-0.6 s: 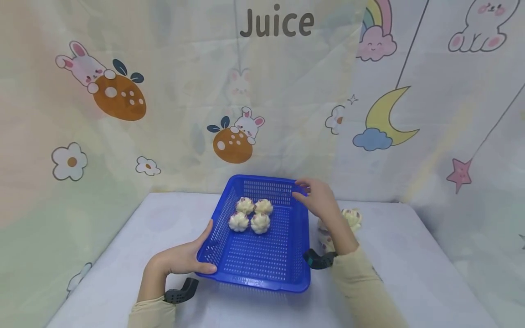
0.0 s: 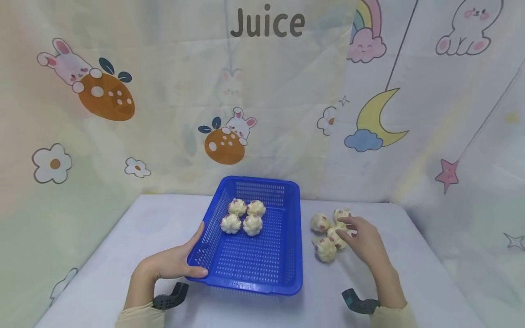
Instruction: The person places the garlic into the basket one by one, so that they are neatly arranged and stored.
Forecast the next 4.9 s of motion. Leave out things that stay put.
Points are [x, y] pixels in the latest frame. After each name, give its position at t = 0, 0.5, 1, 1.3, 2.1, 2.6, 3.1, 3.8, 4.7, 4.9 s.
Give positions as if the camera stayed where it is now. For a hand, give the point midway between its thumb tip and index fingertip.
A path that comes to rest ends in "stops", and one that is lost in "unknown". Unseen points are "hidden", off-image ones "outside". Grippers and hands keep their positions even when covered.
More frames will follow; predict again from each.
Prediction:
white garlic bulb with purple streaks: [326, 250] [326, 250] [326, 250] [324, 251] [320, 252] [321, 252] [321, 252] [321, 242] [318, 231] [318, 227]
right hand: [343, 228] [337, 240] [329, 246] [327, 248] [321, 252] [322, 251] [321, 250] [323, 243] [325, 235] [324, 232]

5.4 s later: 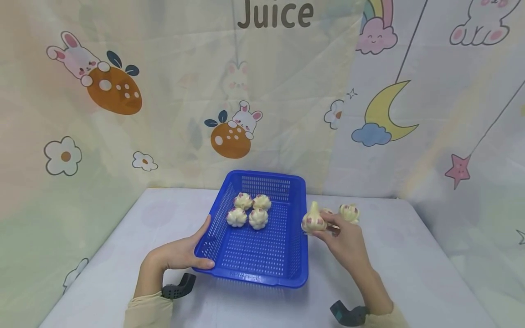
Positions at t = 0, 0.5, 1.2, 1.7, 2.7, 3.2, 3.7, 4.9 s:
white garlic bulb with purple streaks: [313, 221] [300, 226] [277, 229] [253, 215] [235, 235] stops
right hand: [320, 225] [307, 230] [284, 231] [256, 212] [240, 234] stops

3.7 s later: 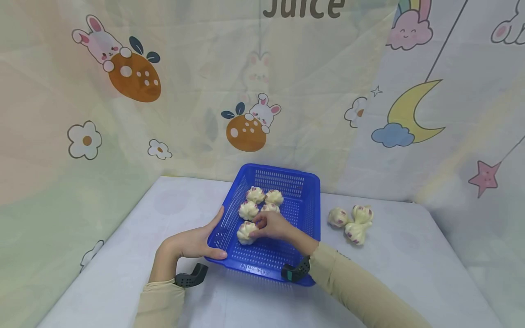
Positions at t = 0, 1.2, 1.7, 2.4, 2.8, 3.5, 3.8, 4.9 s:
right hand: [253, 231] [253, 232] [253, 233] [249, 233] [252, 231] [295, 215] [342, 211] [367, 230]

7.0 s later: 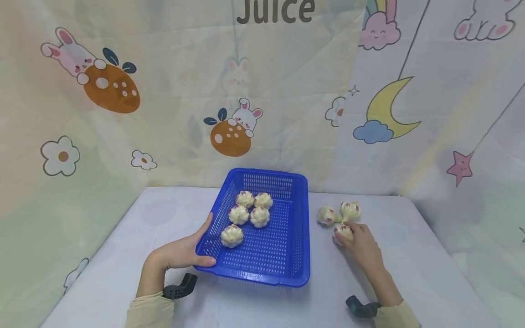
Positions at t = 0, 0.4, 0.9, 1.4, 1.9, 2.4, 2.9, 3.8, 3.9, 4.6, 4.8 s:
white garlic bulb with purple streaks: [343, 234] [345, 238] [345, 238] [345, 239] [343, 240] [340, 240] [337, 238] [333, 232] [332, 231] [328, 221] [323, 221]
right hand: [344, 230] [345, 234] [348, 235] [349, 240] [346, 241] [343, 241] [341, 240] [339, 233] [338, 233] [334, 224] [330, 223]

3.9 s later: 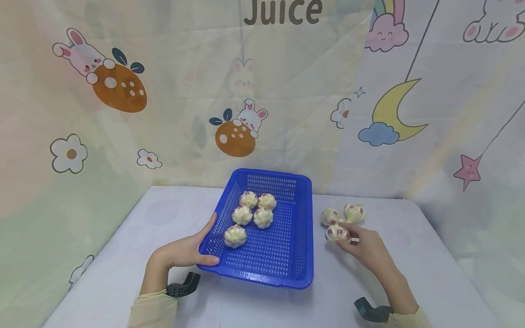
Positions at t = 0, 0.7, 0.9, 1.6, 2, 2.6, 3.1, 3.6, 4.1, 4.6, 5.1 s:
white garlic bulb with purple streaks: [336, 233] [332, 223] [327, 223] [297, 220] [279, 221] [263, 227] [261, 234] [251, 226] [254, 236] [257, 238] [259, 234]
right hand: [342, 235] [338, 226] [334, 225] [301, 222] [283, 222] [265, 227] [263, 233] [254, 226] [257, 236] [260, 239] [262, 235]

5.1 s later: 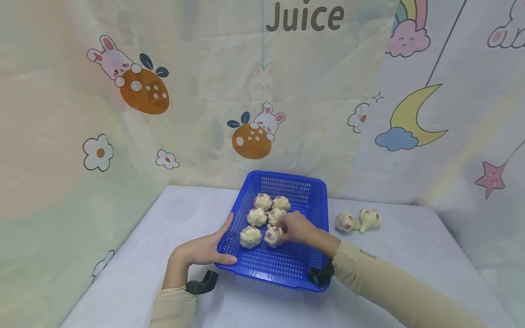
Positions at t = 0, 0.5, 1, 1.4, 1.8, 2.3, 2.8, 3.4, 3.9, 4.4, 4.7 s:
right hand: [277, 237] [278, 234] [285, 222] [347, 203] [365, 222] [350, 217] [346, 222] [346, 227] [345, 226] [348, 229] [350, 229]

